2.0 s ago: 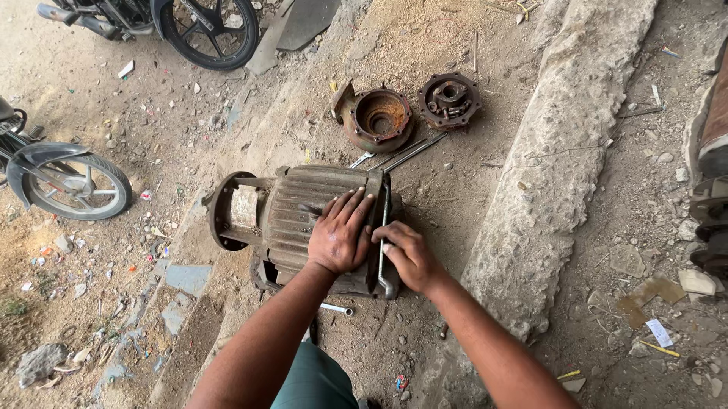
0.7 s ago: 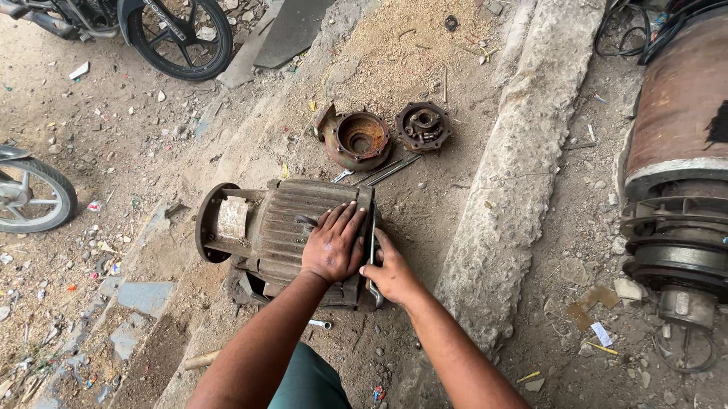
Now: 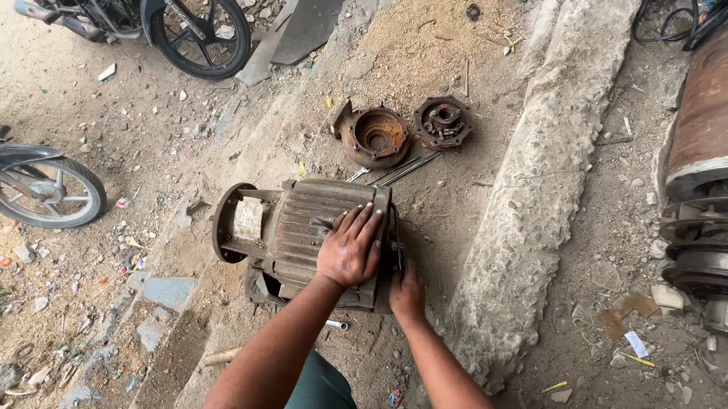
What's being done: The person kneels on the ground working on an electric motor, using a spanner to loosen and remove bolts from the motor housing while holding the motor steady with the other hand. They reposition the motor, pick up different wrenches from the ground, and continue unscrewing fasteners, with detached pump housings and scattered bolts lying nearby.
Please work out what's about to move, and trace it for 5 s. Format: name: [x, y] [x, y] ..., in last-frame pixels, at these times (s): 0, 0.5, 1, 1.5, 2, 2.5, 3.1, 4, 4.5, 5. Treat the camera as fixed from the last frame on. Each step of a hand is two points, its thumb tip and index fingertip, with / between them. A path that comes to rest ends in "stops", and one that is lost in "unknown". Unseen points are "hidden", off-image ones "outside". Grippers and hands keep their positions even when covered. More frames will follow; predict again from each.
long offset ring spanner: [398, 257] [422, 264] [403, 238] [392, 263] [381, 287] [437, 296] [404, 262] [457, 300] [425, 271] [396, 332]
left hand: [377, 244]/[378, 209] [392, 257]/[393, 223] [377, 269]/[377, 236] [356, 314]/[355, 276] [344, 310]/[342, 265] [368, 303]/[368, 260] [356, 320]/[353, 275] [383, 308]/[381, 264] [377, 315]/[373, 271] [377, 313]/[373, 269]
right hand: [396, 268]/[402, 254] [419, 280]/[429, 261] [418, 255]/[421, 257] [376, 296]/[381, 291] [368, 315]/[391, 286] [435, 322]/[446, 309] [404, 268]/[409, 271] [454, 325]/[465, 289] [431, 283]/[433, 267] [388, 361]/[408, 322]

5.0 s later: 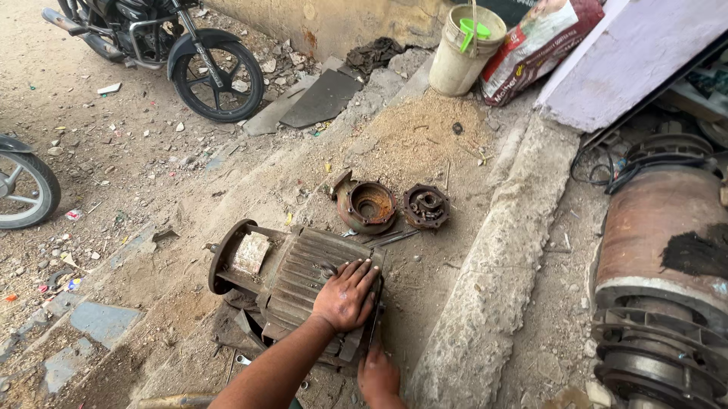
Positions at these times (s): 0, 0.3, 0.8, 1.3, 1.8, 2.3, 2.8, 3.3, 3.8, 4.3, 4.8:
long offset ring spanner: [373, 329] [399, 325] [411, 306] [395, 304] [385, 314] [392, 323] [407, 332] [425, 293] [377, 322] [416, 326] [420, 295]
left hand: [372, 296]/[374, 265] [380, 296]/[383, 266] [384, 304]/[390, 274] [380, 307]/[385, 277] [381, 308]/[386, 276] [385, 304]/[392, 273] [381, 304]/[385, 274] [377, 307]/[383, 278] stops
right hand: [363, 352]/[383, 323] [387, 339]/[405, 319] [411, 316]/[411, 304] [391, 325]/[394, 318] [378, 350]/[392, 321] [391, 346]/[404, 318] [392, 340]/[407, 326] [428, 300]/[426, 302] [369, 361]/[383, 330] [406, 348]/[418, 333] [423, 304]/[420, 299]

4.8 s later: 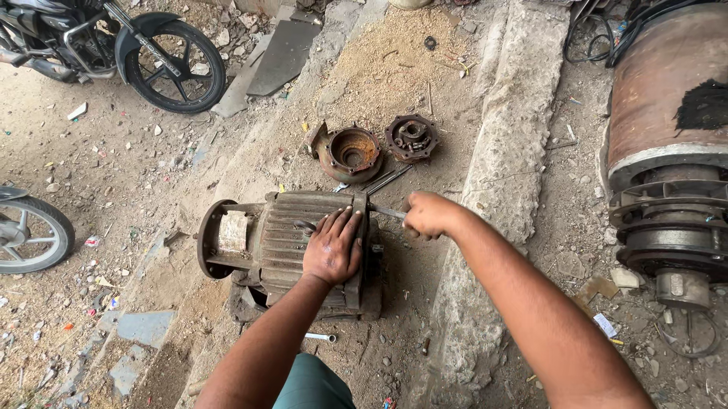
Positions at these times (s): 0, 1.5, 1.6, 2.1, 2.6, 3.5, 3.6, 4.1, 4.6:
long offset ring spanner: [405, 216] [413, 218] [407, 207] [412, 196] [367, 252] [413, 220] [410, 210] [397, 212] [375, 260]
right hand: [409, 224]/[407, 220] [414, 218]/[420, 226] [405, 206]/[411, 212] [410, 195]/[418, 205] [371, 298]/[375, 274] [411, 229]/[417, 232] [408, 216]/[414, 218] [388, 219]/[402, 225] [371, 280]/[385, 260]

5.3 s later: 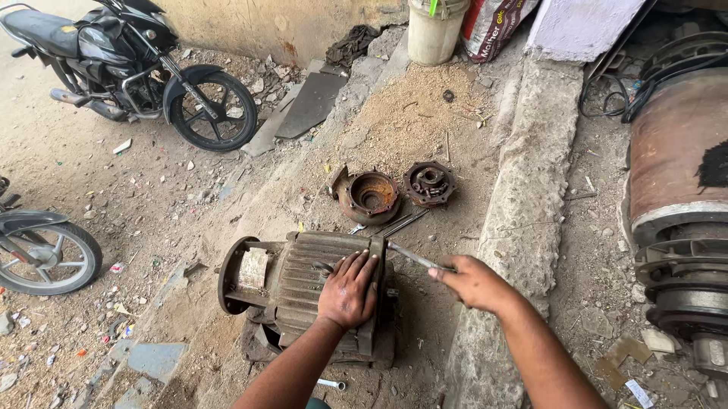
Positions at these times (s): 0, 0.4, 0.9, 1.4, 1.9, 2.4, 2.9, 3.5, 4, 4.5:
long offset ring spanner: [433, 266] [423, 262] [410, 229] [403, 219] [397, 305] [385, 275] [397, 276] [457, 240] [431, 216] [405, 201]
left hand: [373, 285]/[373, 253] [373, 286]/[374, 253] [373, 286]/[373, 254] [372, 277]/[370, 245] [373, 258]/[370, 222] [359, 249]/[353, 212] [373, 260]/[363, 231] [336, 255]/[296, 251] [329, 260]/[302, 252] [333, 262]/[306, 256]
right hand: [431, 274]/[436, 276] [415, 266]/[422, 264] [408, 223]/[422, 239] [403, 207]/[416, 225] [401, 332]/[405, 323] [375, 262]/[378, 259] [379, 270]/[380, 250] [440, 248]/[433, 245] [416, 222]/[415, 231] [394, 201]/[401, 211]

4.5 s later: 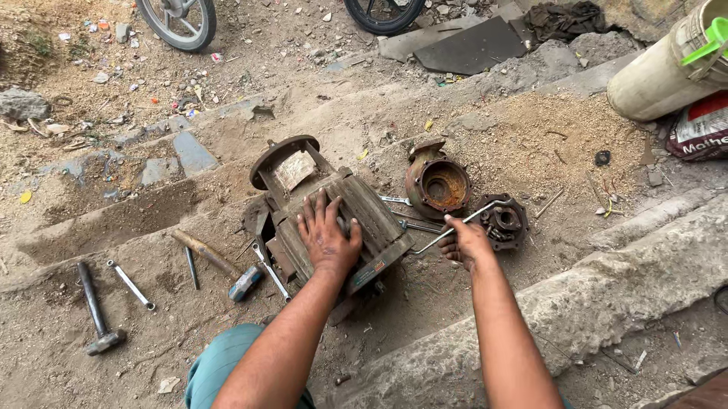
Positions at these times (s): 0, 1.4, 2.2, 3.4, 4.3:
long offset ring spanner: [457, 226] [461, 271] [350, 330] [452, 239] [368, 307]
right hand: [449, 217]/[446, 230] [452, 262]/[440, 267] [351, 333]/[350, 321] [454, 213]/[453, 234] [363, 319]/[366, 304]

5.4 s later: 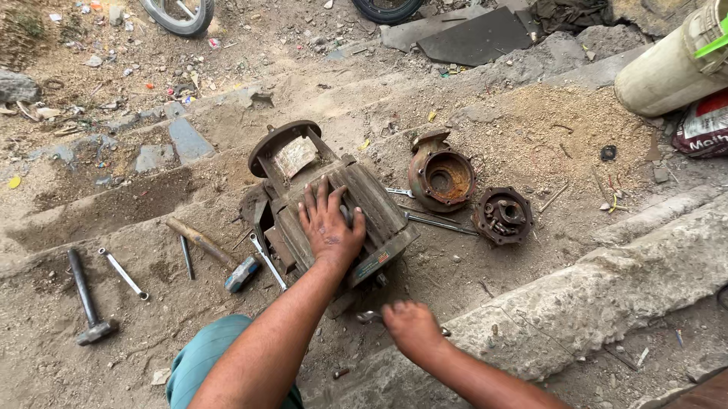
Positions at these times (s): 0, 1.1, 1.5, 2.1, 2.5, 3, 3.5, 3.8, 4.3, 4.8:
long offset ring spanner: [404, 324] [466, 243] [461, 220] [468, 213] [473, 217] [468, 209] [367, 288] [381, 280] [417, 283] [487, 237]
right hand: [394, 318]/[395, 316] [467, 235]/[464, 240] [451, 218]/[453, 223] [454, 211]/[453, 217] [459, 217]/[457, 220] [458, 204]/[453, 213] [369, 298]/[364, 288] [374, 292]/[372, 288] [402, 272]/[418, 273] [492, 219]/[474, 235]

